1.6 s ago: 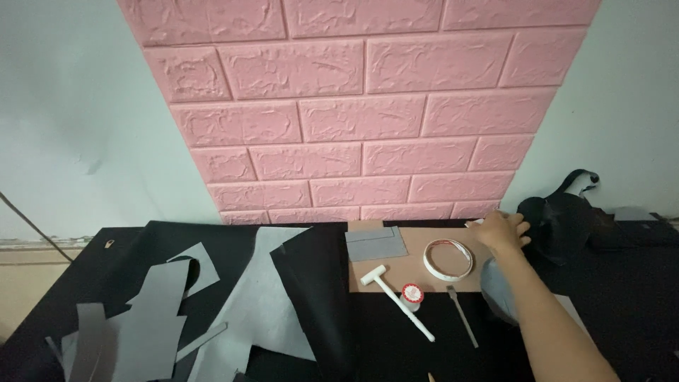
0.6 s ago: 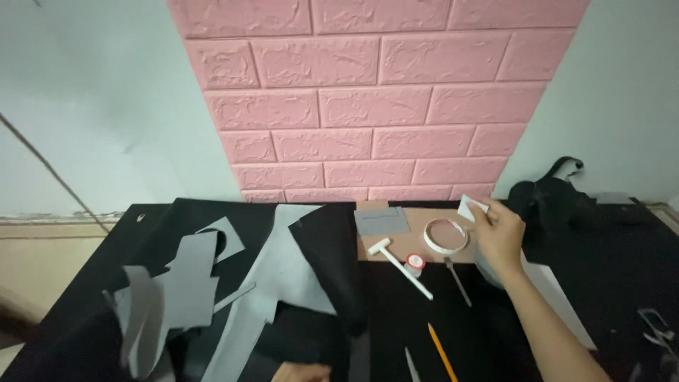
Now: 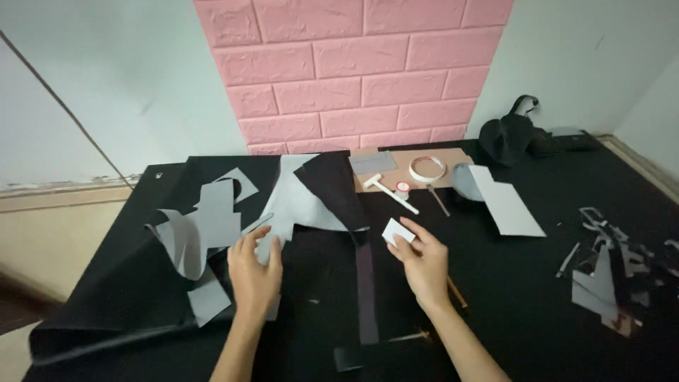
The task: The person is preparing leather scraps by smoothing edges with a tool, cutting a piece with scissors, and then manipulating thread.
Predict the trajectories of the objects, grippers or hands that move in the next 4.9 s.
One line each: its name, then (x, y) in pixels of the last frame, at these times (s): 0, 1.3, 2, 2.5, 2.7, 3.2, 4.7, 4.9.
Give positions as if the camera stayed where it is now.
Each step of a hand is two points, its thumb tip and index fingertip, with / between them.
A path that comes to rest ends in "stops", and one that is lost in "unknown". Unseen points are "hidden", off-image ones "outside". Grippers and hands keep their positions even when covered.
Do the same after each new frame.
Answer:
small white and blue sanding pad: (397, 232) (393, 228) (393, 228) (372, 241) (362, 244) (369, 244) (374, 238) (354, 254)
black rectangular leather piece: (321, 273) (362, 267) (360, 268) (350, 273) (350, 274) (351, 275) (358, 270) (353, 279)
left hand: (278, 240)/(271, 230) (348, 256)/(351, 242) (350, 256)/(349, 249) (347, 264)/(350, 251) (347, 266)/(351, 257) (348, 266)/(353, 254) (349, 265)/(355, 258) (346, 265)/(352, 264)
right hand: (395, 236)/(402, 215) (387, 241)/(387, 223) (392, 241)/(393, 229) (387, 254)/(369, 231) (385, 253)/(364, 233) (387, 255)/(365, 237) (391, 255)/(366, 238) (381, 262)/(354, 247)

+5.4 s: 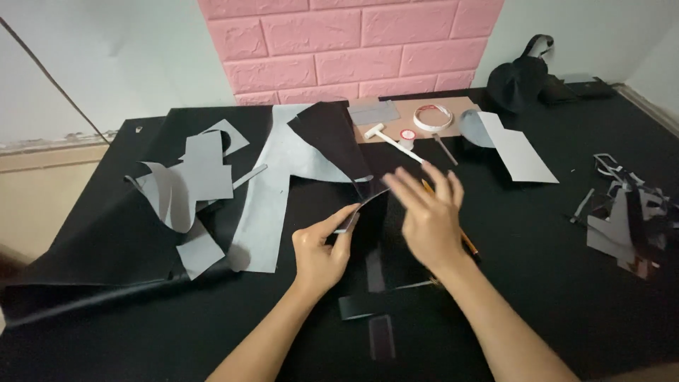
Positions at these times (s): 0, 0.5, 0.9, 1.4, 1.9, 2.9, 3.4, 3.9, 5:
small white and blue sanding pad: (390, 184) (392, 184) (403, 183) (391, 189) (364, 202) (399, 188) (401, 182) (350, 209) (391, 182)
black rectangular leather piece: (367, 221) (371, 222) (372, 222) (371, 220) (362, 230) (372, 219) (365, 220) (356, 240) (368, 218)
right hand: (407, 202)/(383, 181) (406, 204)/(383, 183) (417, 199)/(395, 178) (405, 206)/(382, 186) (389, 212)/(362, 195) (415, 207)/(394, 180) (412, 200)/(396, 178) (377, 221)/(350, 204) (403, 205)/(379, 184)

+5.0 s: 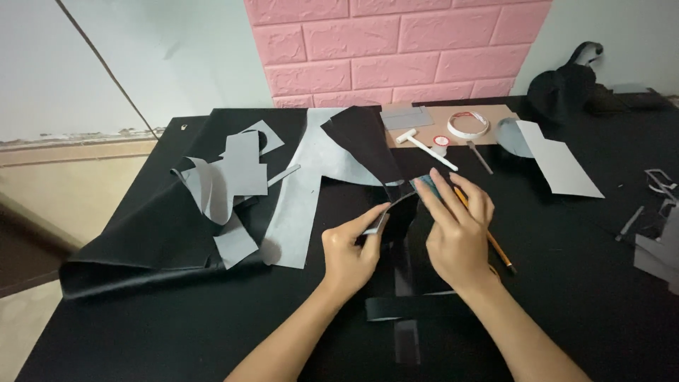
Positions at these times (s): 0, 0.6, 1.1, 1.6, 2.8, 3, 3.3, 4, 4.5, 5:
small white and blue sanding pad: (424, 187) (383, 215) (411, 190) (423, 190) (379, 221) (412, 200) (397, 209) (422, 200) (423, 195) (424, 190)
black rectangular leather piece: (399, 221) (389, 245) (397, 234) (393, 229) (386, 247) (397, 227) (394, 230) (389, 220) (391, 246) (399, 235)
left hand: (381, 221)/(387, 210) (379, 224)/(386, 225) (385, 220)/(392, 234) (383, 208)/(382, 198) (384, 216)/(386, 206) (384, 215)/(388, 205) (379, 213)/(382, 202) (358, 204)/(359, 196) (396, 220)/(388, 199) (392, 216)/(389, 205)
right hand: (436, 210)/(412, 188) (403, 227)/(371, 216) (432, 207)/(413, 178) (423, 202)/(425, 185) (400, 225)/(376, 211) (423, 212)/(402, 194) (418, 216)/(392, 200) (421, 199)/(412, 189) (411, 216)/(398, 205) (432, 203)/(421, 187)

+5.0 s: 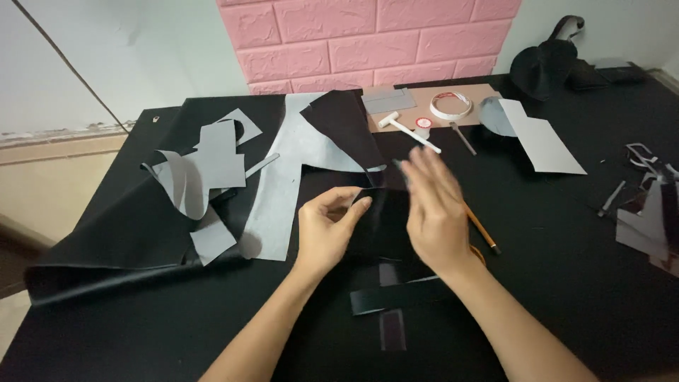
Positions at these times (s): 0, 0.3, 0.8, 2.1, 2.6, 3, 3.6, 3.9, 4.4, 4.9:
small white and blue sanding pad: (402, 172) (375, 186) (408, 168) (380, 188) (384, 186) (364, 201) (363, 205) (408, 171) (371, 197) (413, 170)
black rectangular leather piece: (380, 220) (373, 222) (381, 205) (375, 217) (371, 215) (366, 230) (367, 232) (377, 204) (373, 224) (373, 199)
left hand: (372, 201)/(369, 190) (368, 201)/(370, 191) (355, 200)/(359, 191) (351, 205)/(360, 197) (343, 204)/(355, 194) (349, 205)/(359, 198) (350, 205)/(359, 199) (344, 199)/(353, 192) (354, 206)/(362, 201) (344, 196)/(354, 188)
right hand: (411, 185)/(399, 170) (382, 203)/(368, 188) (413, 187)/(398, 167) (396, 197)/(375, 180) (402, 196)/(378, 178) (388, 205)/(362, 190) (383, 208)/(359, 195) (423, 185)/(408, 163) (391, 206)/(364, 192) (430, 183)/(415, 160)

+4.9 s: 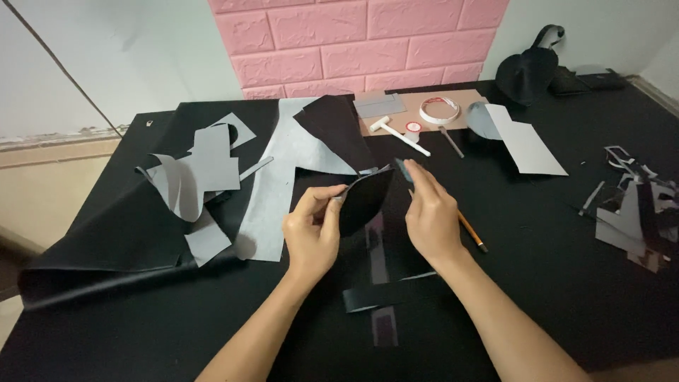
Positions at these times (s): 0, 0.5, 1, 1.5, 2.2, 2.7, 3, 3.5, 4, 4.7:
small white and blue sanding pad: (403, 171) (366, 198) (409, 171) (412, 160) (426, 154) (371, 188) (382, 179) (392, 174) (392, 175) (385, 182)
black rectangular leather piece: (365, 199) (367, 226) (369, 200) (389, 221) (379, 209) (369, 217) (369, 209) (368, 204) (372, 205) (366, 206)
left hand: (337, 197)/(347, 188) (346, 205)/(356, 200) (337, 195)/(344, 188) (378, 214)/(370, 187) (356, 197)/(355, 186) (357, 204)/(358, 193) (346, 202)/(350, 191) (341, 203)/(346, 191) (340, 202)/(351, 191) (342, 201)/(353, 192)
right hand: (420, 184)/(406, 162) (385, 202)/(358, 190) (410, 179)/(412, 171) (423, 182)/(414, 161) (428, 180)/(424, 148) (386, 202)/(367, 185) (397, 192)/(380, 174) (405, 190)/(390, 169) (407, 188)/(391, 168) (397, 195)/(383, 175)

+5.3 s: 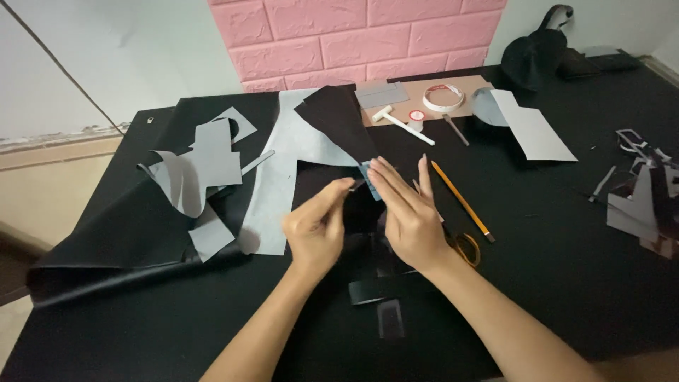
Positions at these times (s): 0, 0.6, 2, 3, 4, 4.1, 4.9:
small white and blue sanding pad: (370, 179) (366, 180) (396, 165) (403, 178) (366, 192) (387, 174) (388, 164)
black rectangular leather piece: (362, 206) (356, 202) (358, 189) (365, 197) (360, 225) (359, 209) (366, 207)
left hand: (339, 191)/(349, 179) (336, 188)/(346, 177) (323, 186)/(329, 174) (354, 189)/(342, 153) (353, 204)/(355, 194) (353, 203)/(355, 195) (359, 202)/(359, 194)
right hand: (388, 191)/(369, 170) (384, 191)/(366, 171) (407, 179)/(399, 148) (373, 180)/(377, 192) (379, 199)/(359, 201) (398, 183)/(379, 182) (399, 181)/(384, 171)

